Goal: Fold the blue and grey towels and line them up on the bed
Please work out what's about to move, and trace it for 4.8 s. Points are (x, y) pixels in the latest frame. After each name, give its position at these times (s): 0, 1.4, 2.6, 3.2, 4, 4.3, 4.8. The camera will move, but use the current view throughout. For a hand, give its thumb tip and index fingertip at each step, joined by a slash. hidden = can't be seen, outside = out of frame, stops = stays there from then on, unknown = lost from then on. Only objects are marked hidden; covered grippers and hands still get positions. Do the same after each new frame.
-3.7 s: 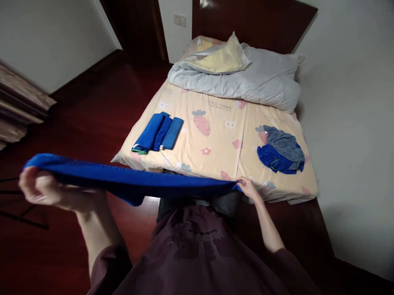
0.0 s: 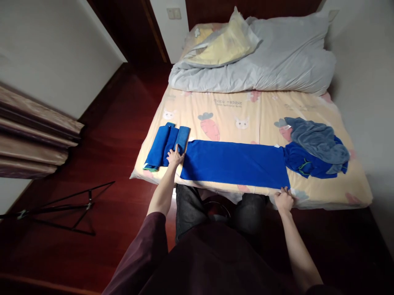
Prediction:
bright blue towel: (235, 164) (235, 166) (223, 162) (224, 164) (226, 163) (228, 164) (227, 166)
folded teal-blue towel: (182, 142) (174, 143) stops
left hand: (184, 154)/(177, 146) (175, 133)/(177, 131) (181, 138)/(180, 136) (189, 183)/(195, 179) (180, 177)/(185, 174) (178, 178)/(183, 176) (176, 181)/(182, 179)
right hand: (279, 193)/(281, 188) (278, 194)/(281, 189) (282, 192)/(276, 190) (293, 162)/(296, 158) (277, 187)/(282, 187) (279, 191)/(286, 191) (282, 196)/(283, 193)

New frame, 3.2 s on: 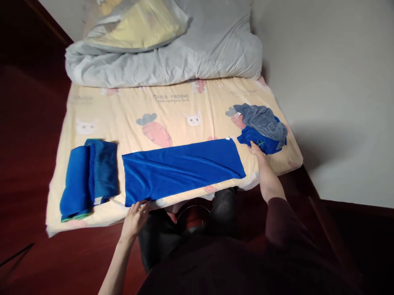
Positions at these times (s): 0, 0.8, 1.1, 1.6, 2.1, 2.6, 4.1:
left hand: (147, 209)/(153, 200) (131, 206)/(138, 199) (128, 210)/(136, 203) (127, 214)/(137, 207) (169, 178)/(167, 168) (172, 179)/(168, 168) (143, 157)/(133, 151)
right hand: (249, 146)/(250, 141) (241, 175)/(245, 174) (243, 178)/(248, 177) (246, 181)/(247, 178) (189, 179)/(188, 168) (193, 176)/(193, 165) (227, 145)/(230, 138)

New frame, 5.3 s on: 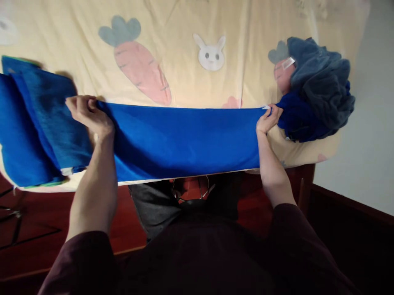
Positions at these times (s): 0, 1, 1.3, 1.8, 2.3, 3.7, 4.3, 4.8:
left hand: (84, 100)/(94, 102) (140, 189)/(115, 183) (178, 197)/(179, 186) (187, 204)/(189, 197) (187, 202)/(189, 196) (199, 203)/(203, 203) (198, 198)/(200, 194) (200, 180)/(201, 178)
right hand: (271, 110)/(267, 106) (260, 172)/(268, 163) (229, 191)/(227, 182) (228, 186)/(226, 180) (230, 188)/(226, 183) (201, 195)/(198, 193) (200, 196)/(196, 194) (201, 130)/(195, 126)

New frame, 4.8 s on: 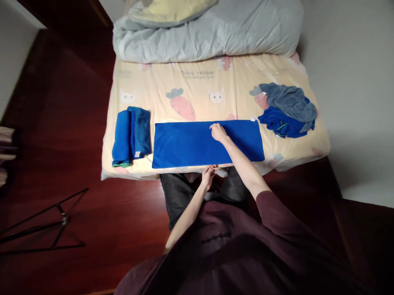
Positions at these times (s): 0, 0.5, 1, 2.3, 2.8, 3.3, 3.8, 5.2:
bright blue towel: (208, 143) (208, 144) (206, 142) (196, 161) (204, 147) (205, 117) (206, 135) (208, 139)
left hand: (213, 165)/(214, 166) (212, 163)/(213, 166) (201, 166)/(204, 171) (104, 155)/(113, 150) (160, 117)/(155, 119) (173, 137)/(172, 136) (188, 156)/(186, 158) unknown
right hand: (213, 131)/(209, 130) (209, 123)/(207, 123) (214, 108)/(211, 108) (266, 142)/(266, 125) (243, 118)/(247, 112) (240, 133)/(241, 129) (228, 152)/(230, 152) (230, 158)/(233, 157)

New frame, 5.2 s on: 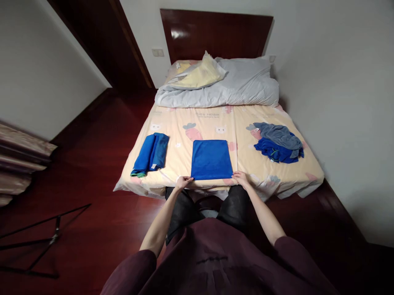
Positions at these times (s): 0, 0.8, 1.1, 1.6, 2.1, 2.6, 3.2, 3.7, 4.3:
right hand: (230, 176)/(233, 175) (229, 168)/(231, 167) (226, 156)/(228, 155) (223, 144)/(225, 145) (225, 142)/(225, 143) (222, 146)/(225, 145) (214, 146)/(215, 140) (221, 164)/(221, 158) (235, 176)/(234, 173)

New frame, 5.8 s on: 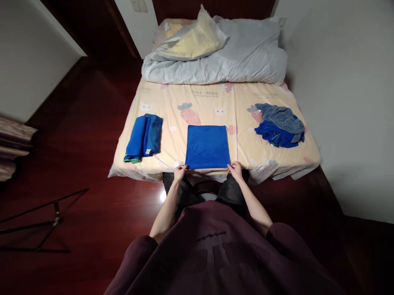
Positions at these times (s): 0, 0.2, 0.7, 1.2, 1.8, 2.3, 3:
left hand: (188, 164)/(185, 169) (187, 165)/(185, 165) (191, 168)/(189, 163) (190, 161)/(190, 159) (187, 159)/(187, 159) stops

